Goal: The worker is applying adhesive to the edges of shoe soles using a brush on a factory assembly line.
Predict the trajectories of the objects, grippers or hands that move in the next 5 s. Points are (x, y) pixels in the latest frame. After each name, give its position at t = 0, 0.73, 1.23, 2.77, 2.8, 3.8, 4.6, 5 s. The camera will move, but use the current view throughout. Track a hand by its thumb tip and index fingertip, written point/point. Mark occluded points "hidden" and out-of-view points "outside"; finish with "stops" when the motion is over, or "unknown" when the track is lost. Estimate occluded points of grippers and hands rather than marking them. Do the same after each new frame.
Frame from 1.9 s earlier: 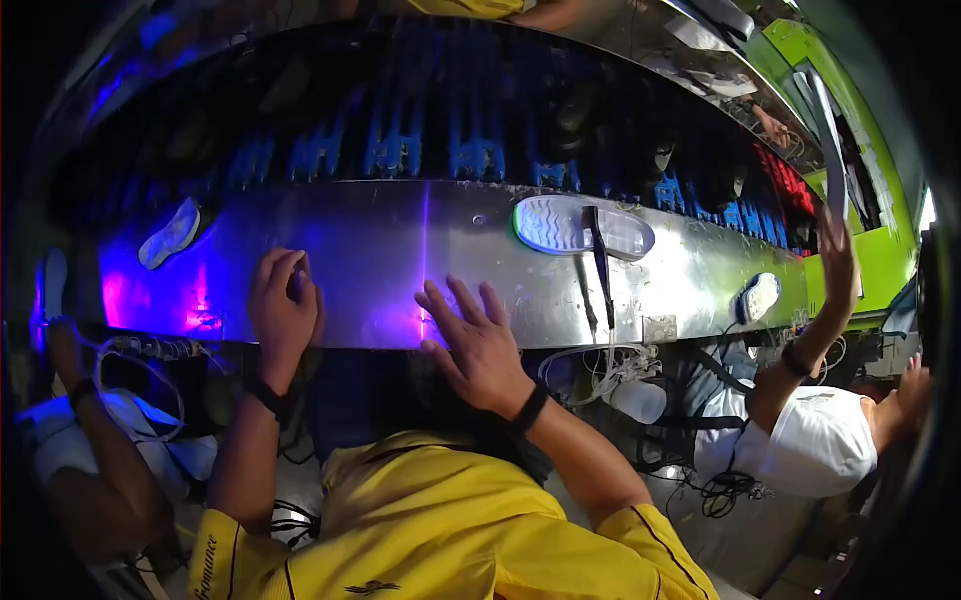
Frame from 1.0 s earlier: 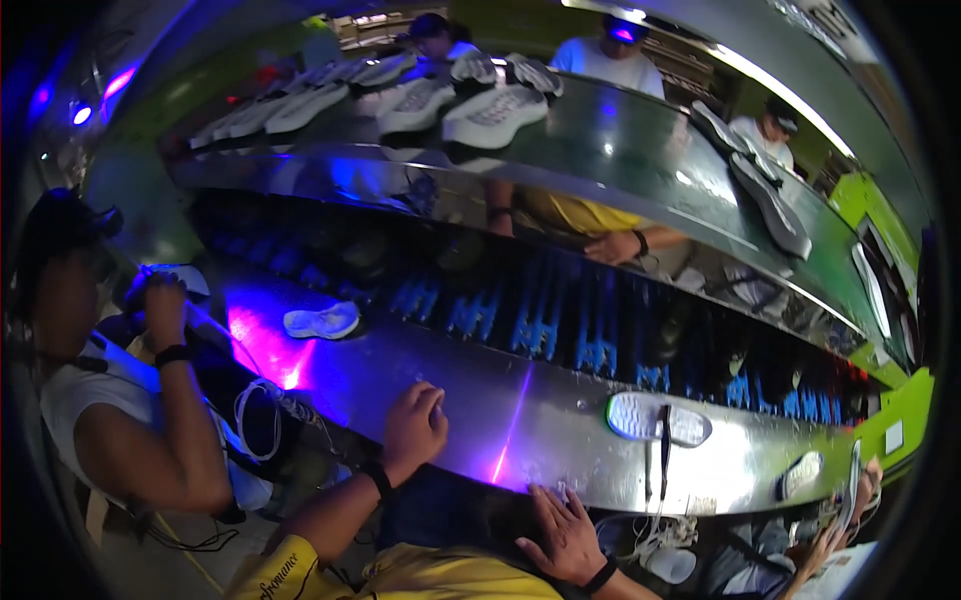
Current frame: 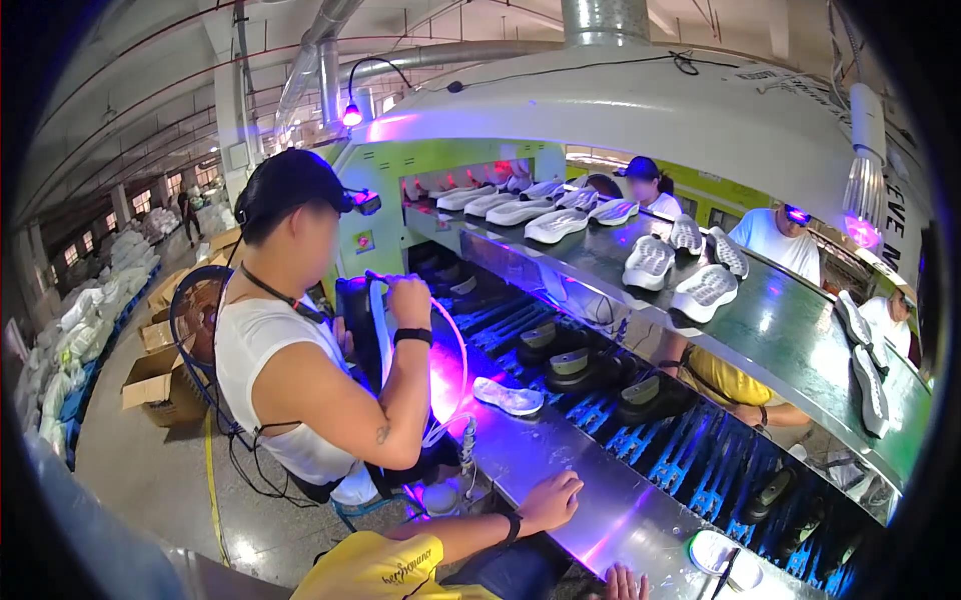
black-handled glue brush: (725, 573) (725, 573) (725, 573) (707, 573) (706, 573) (742, 587) (632, 554) (607, 553)
black shoe upper on a last: (655, 399) (655, 399) (655, 399) (621, 512) (623, 513) (649, 511) (645, 524) (615, 529)
left hand: (573, 498)/(581, 485) (544, 542)/(554, 526) (610, 520)/(612, 520) (551, 503)/(558, 478) (552, 504)/(561, 479) (613, 531)/(663, 473) (564, 578)/(595, 524) (552, 584)/(568, 541)
right hand: (594, 598)/(614, 571) (601, 596)/(615, 575) outside/(605, 582) (689, 592)/(708, 589) (685, 590)/(705, 586) outside (619, 576)/(606, 578) (586, 576)/(590, 582)

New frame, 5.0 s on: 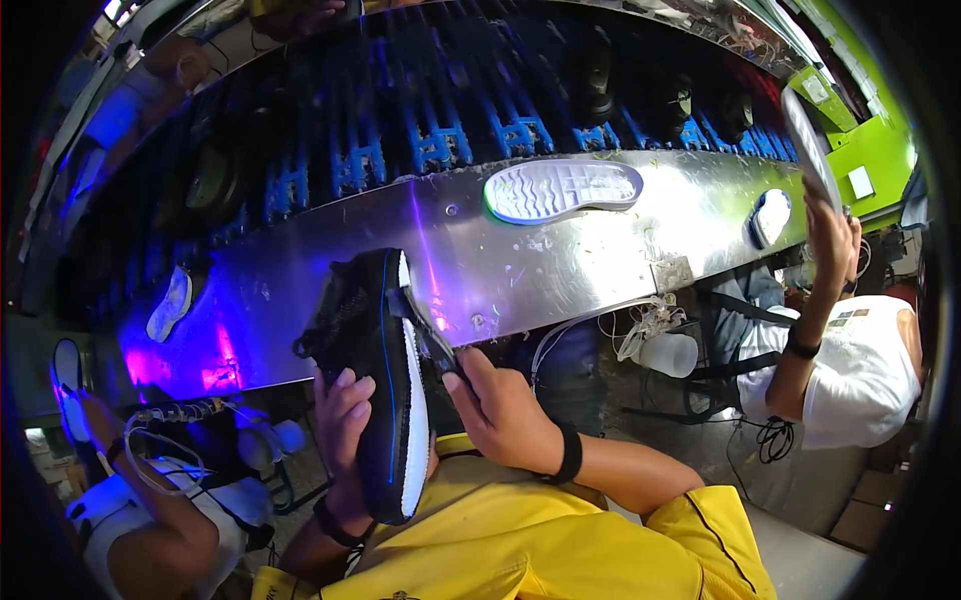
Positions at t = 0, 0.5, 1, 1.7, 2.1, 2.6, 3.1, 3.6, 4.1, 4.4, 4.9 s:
black-handled glue brush: (431, 336) (475, 320) (439, 267) (423, 278) (413, 304) (403, 335) (408, 372) (415, 407) (416, 431) (411, 435) (422, 413)
black shoe upper on a last: (372, 382) (359, 382) (353, 375) (346, 376) (340, 377) (336, 376) (332, 374) (329, 377) (316, 375) (310, 360) (321, 336)
left hand: (427, 432)/(363, 403) (420, 434)/(345, 403) (411, 437)/(362, 426) (402, 438)/(357, 427) (397, 434)/(353, 425) (393, 432)/(341, 419) (390, 431)/(335, 415) (388, 419)/(330, 396) (406, 417)/(320, 357) (394, 395)/(316, 326) (386, 364)/(330, 282)
right hand: (447, 378)/(461, 376) (504, 361)/(494, 356) (465, 284)/(471, 300) (450, 293)/(456, 289) (445, 318)/(448, 312) (446, 349)/(448, 340) (447, 380)/(452, 371) (455, 418)/(455, 406) (458, 442)/(453, 425) (461, 448)/(455, 429) (485, 433)/(479, 406)

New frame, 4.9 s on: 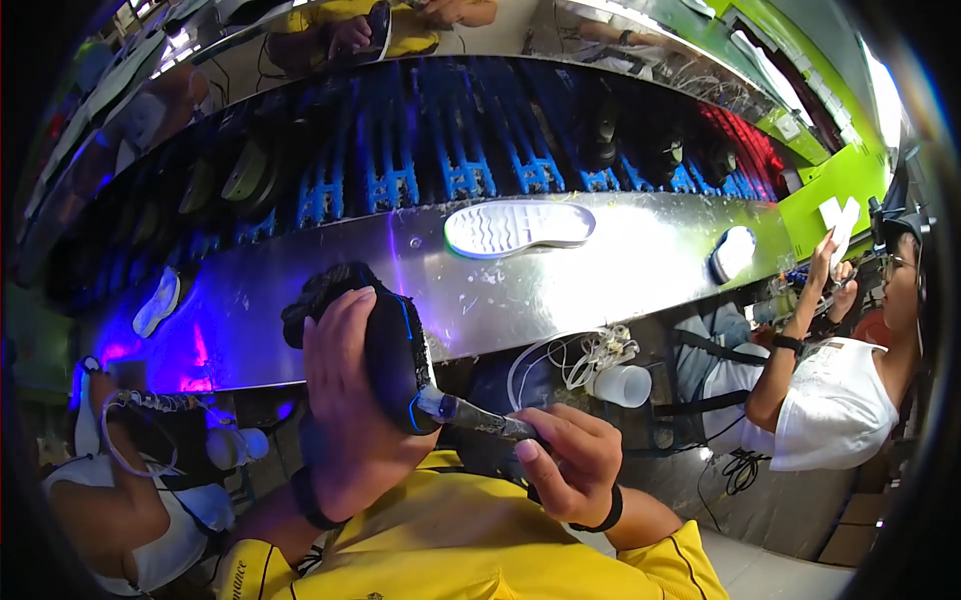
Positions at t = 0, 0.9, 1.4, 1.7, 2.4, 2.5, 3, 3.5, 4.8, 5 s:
black-handled glue brush: (483, 421) (461, 302) (418, 262) (397, 260) (434, 263) (436, 261) (415, 241) (405, 295) (385, 376) (388, 386)
black shoe upper on a last: (383, 348) (375, 272) (342, 251) (324, 237) (322, 223) (325, 243) (348, 349) (322, 334) (274, 329) (276, 330)
left hand: (415, 382)/(380, 297) (388, 338)/(363, 212) (367, 317)/(351, 208) (348, 303)/(341, 206) (325, 284)/(300, 193) (325, 297)/(296, 205) (333, 415)/(310, 293) (313, 407)/(287, 282) (240, 317)/(247, 246) (233, 304)/(243, 243)
right hand: (520, 443)/(515, 418) (518, 324)/(514, 279) (449, 283)/(444, 251) (419, 280)/(420, 251) (449, 286)/(441, 282) (453, 288)/(443, 289) (442, 270)/(437, 268) (438, 321)/(434, 311) (434, 397)/(431, 365) (436, 405)/(436, 374)

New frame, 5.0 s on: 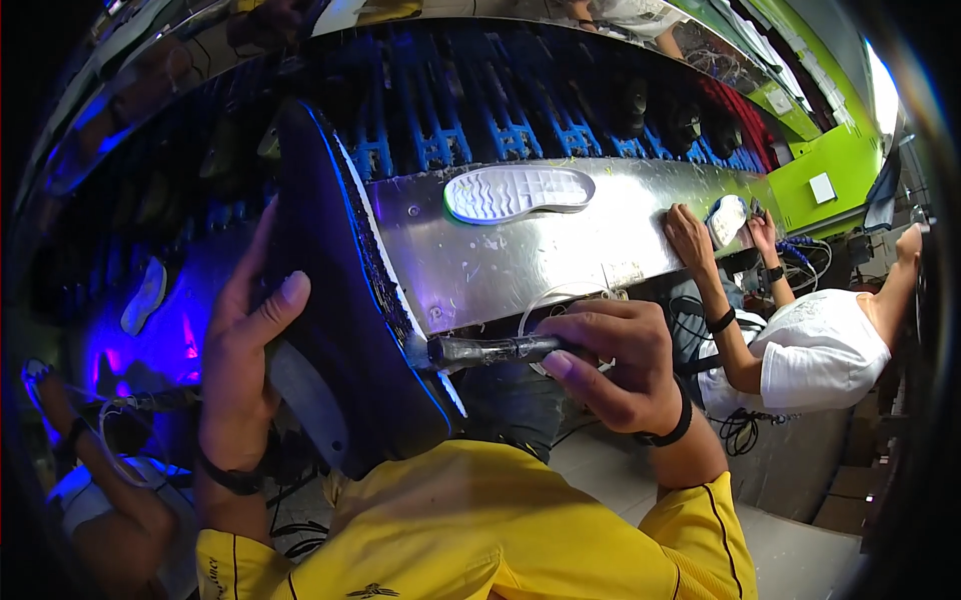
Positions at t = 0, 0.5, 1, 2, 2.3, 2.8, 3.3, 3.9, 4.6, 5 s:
black-handled glue brush: (495, 351) (510, 348) (512, 293) (466, 249) (459, 245) (430, 245) (427, 257) (450, 264) (365, 288) (531, 247)
black shoe upper on a last: (348, 300) (339, 297) (349, 312) (326, 318) (316, 324) (296, 323) (281, 325) (295, 321) (315, 276) (367, 135)
left hand: (302, 270)/(292, 200) (279, 240)/(294, 205) (285, 259)/(313, 241) (292, 301)/(333, 274) (282, 320)/(336, 314) (297, 326)/(341, 345) (299, 333)/(329, 365) (293, 321)/(339, 334) (271, 274)/(331, 271) (382, 118)/(376, 88)
right hand: (556, 364)/(547, 334) (573, 362)/(559, 327) (578, 304)/(584, 260) (552, 241)/(542, 165) (520, 237)/(534, 165) (510, 245)/(499, 168) (494, 264)/(488, 191) (500, 268)/(505, 234) (387, 318)/(409, 292) (525, 278)/(530, 268)

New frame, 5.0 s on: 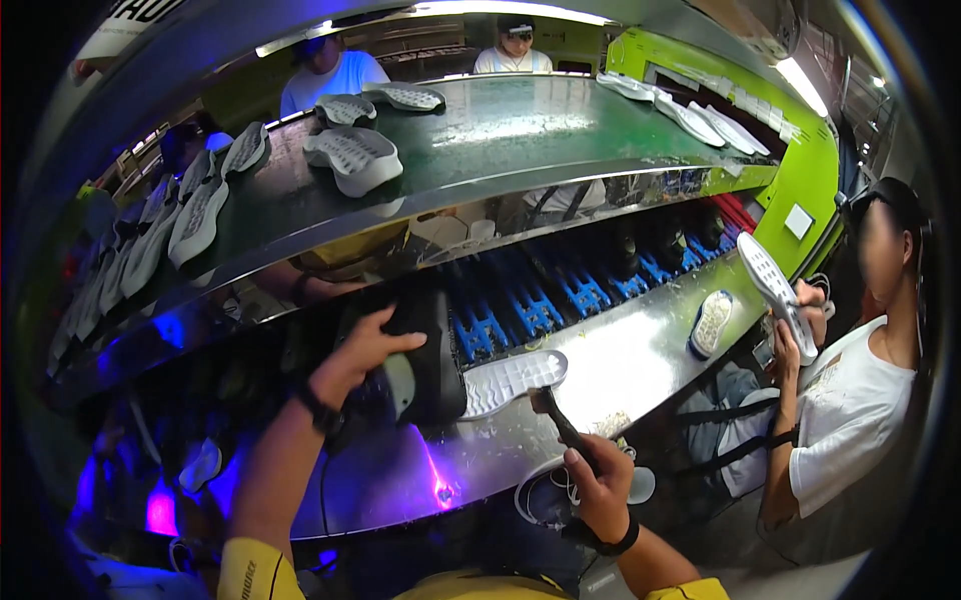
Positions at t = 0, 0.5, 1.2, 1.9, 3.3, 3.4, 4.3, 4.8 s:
black-handled glue brush: (565, 427) (563, 431) (525, 435) (464, 439) (466, 463) (462, 463) (449, 455) (472, 465)
black shoe upper on a last: (417, 360) (429, 327) (440, 320) stops
black shoe upper on a last: hidden hidden (304, 348) (319, 498) (298, 529) stops
left hand: (422, 339)/(408, 304) (437, 309)/(433, 281) (313, 353)/(305, 354) (314, 531)/(291, 525) outside outside outside outside
right hand: (565, 453)/(567, 443) (564, 464)/(566, 450) (528, 469)/(525, 459) (489, 493)/(472, 465) (485, 495)/(483, 480) (478, 493)/(473, 480) (475, 498)/(463, 475) (486, 492)/(483, 477)

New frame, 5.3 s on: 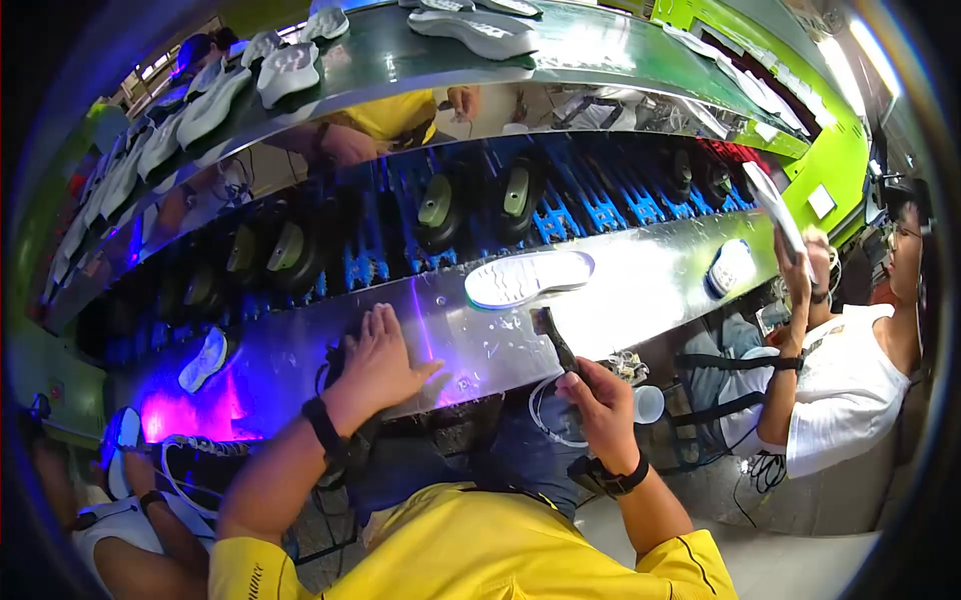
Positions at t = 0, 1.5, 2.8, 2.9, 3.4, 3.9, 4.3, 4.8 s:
black-handled glue brush: (560, 345) (518, 362) (527, 359) (529, 360) (492, 360) (428, 359) (420, 405) (421, 365)
black shoe upper on a last: (360, 382) (339, 391) (379, 351) (378, 351) (343, 390) (354, 435) (354, 440) (358, 445)
left hand: (433, 358)/(386, 303) (361, 426)/(317, 338) (385, 384)/(422, 333) (378, 390)/(416, 331) (381, 418)/(340, 342) (398, 470)/(346, 440) (401, 482)/(351, 459) (389, 488)/(362, 476)
right hand: (567, 374)/(563, 361) (535, 393)/(529, 379) (542, 391)/(541, 375) (544, 393)/(539, 377) (505, 378)/(508, 362) (442, 375)/(444, 384) (438, 414)/(437, 413) (439, 376)/(441, 379)

